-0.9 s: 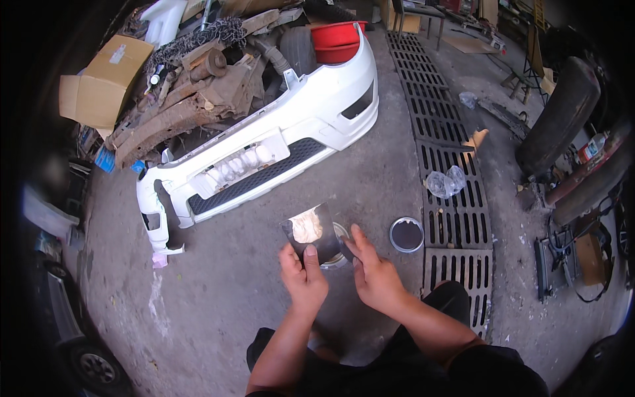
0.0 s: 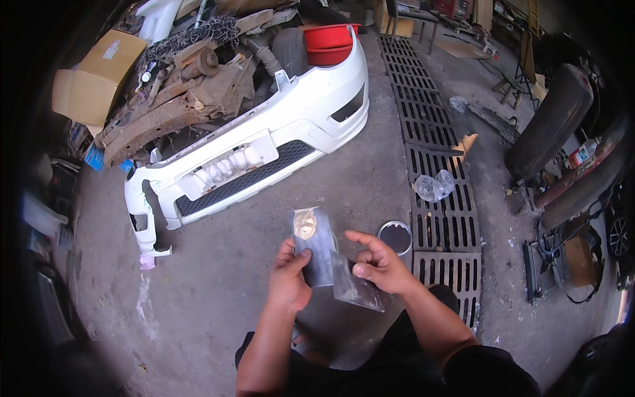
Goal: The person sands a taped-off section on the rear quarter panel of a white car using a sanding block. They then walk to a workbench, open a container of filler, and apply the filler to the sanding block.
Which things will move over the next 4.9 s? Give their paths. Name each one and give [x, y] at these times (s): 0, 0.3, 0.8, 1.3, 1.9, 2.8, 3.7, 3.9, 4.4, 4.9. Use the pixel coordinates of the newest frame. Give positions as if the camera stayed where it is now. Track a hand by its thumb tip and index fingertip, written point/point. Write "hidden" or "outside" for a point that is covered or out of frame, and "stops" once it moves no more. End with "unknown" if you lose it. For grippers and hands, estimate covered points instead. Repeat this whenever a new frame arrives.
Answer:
rectangular metal filler spreader: [315, 246] [316, 246] [309, 236] [316, 252] [315, 269] [286, 252] [309, 245] [304, 239] [310, 253] [309, 267]
rectangular metal filler spreader: [354, 283] [359, 238] [346, 247] [363, 220] [353, 248] [324, 290] [360, 254] [356, 250] [340, 243] [323, 243]
left hand: [309, 251]/[305, 234] [310, 253]/[304, 235] [308, 253]/[303, 226] [306, 258]/[306, 239] [300, 268]/[306, 245] [281, 257]/[293, 245] [300, 250]/[297, 241] [298, 249]/[295, 231] [311, 260]/[313, 243] [300, 266]/[302, 247]
right hand: [353, 268]/[348, 235] [359, 224]/[363, 202] [356, 243]/[362, 206] [380, 225]/[383, 179] [381, 258]/[351, 245] [327, 269]/[318, 235] [363, 244]/[349, 218] [365, 247]/[363, 216] [350, 239]/[350, 200] [361, 264]/[333, 248]

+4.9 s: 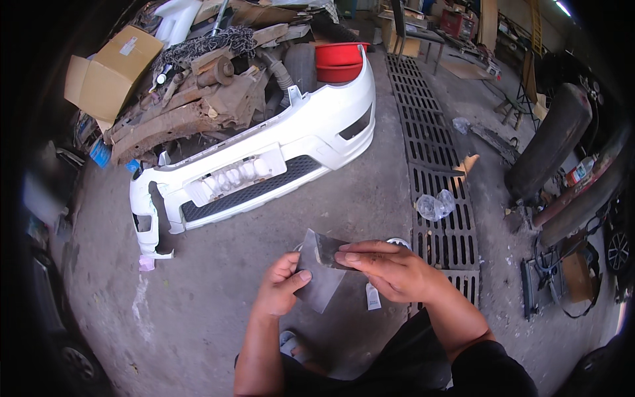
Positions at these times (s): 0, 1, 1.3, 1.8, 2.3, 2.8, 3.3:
rectangular metal filler spreader: [317, 276] [335, 267] [334, 268] [308, 248] [325, 257] [346, 270] [299, 261]
rectangular metal filler spreader: [335, 252] [360, 241] [360, 241] [376, 253] [367, 246] [345, 221] [302, 221]
left hand: [309, 275]/[311, 256] [323, 270]/[329, 253] [321, 270]/[327, 254] [303, 252]/[302, 241] [318, 262]/[317, 246] [337, 272]/[338, 253] [291, 268]/[288, 249]
right hand: [368, 273]/[346, 256] [373, 261]/[371, 224] [374, 263]/[372, 223] [385, 258]/[393, 218] [371, 238]/[379, 209] [366, 233]/[376, 209] [410, 263]/[417, 256]

